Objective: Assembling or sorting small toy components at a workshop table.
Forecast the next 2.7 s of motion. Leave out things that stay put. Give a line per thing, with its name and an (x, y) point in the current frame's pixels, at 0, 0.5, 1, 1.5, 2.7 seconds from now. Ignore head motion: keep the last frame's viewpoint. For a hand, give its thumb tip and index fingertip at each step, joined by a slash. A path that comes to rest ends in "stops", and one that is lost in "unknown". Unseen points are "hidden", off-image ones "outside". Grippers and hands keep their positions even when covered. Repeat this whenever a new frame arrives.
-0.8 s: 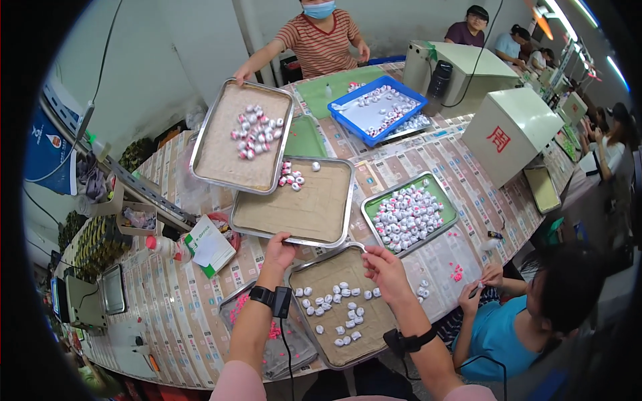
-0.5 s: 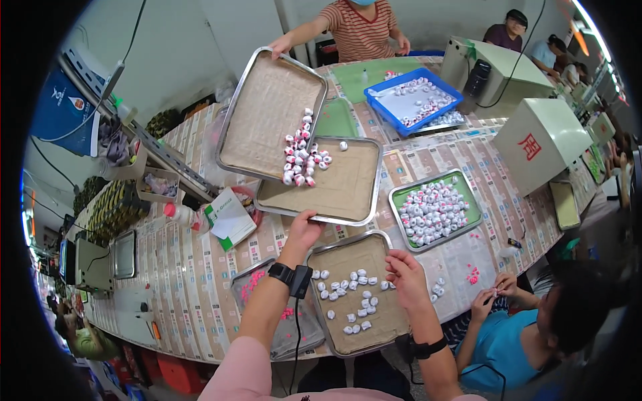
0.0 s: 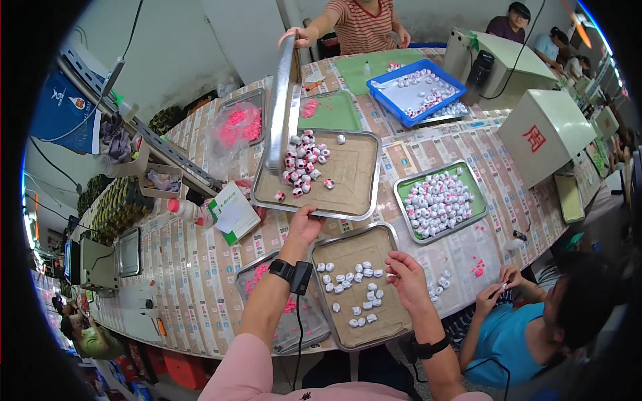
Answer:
paper-lined metal tray of white and pink toy parts: (319, 173) (318, 175) (314, 210) (298, 342) outside
left hand: (313, 206)/(315, 203) (311, 209)/(313, 205) (298, 252)/(304, 243) (272, 376)/(280, 363) outside
right hand: (393, 262)/(391, 255) (389, 269)/(387, 262) (388, 283)/(386, 274) (348, 386)/(354, 374) unknown

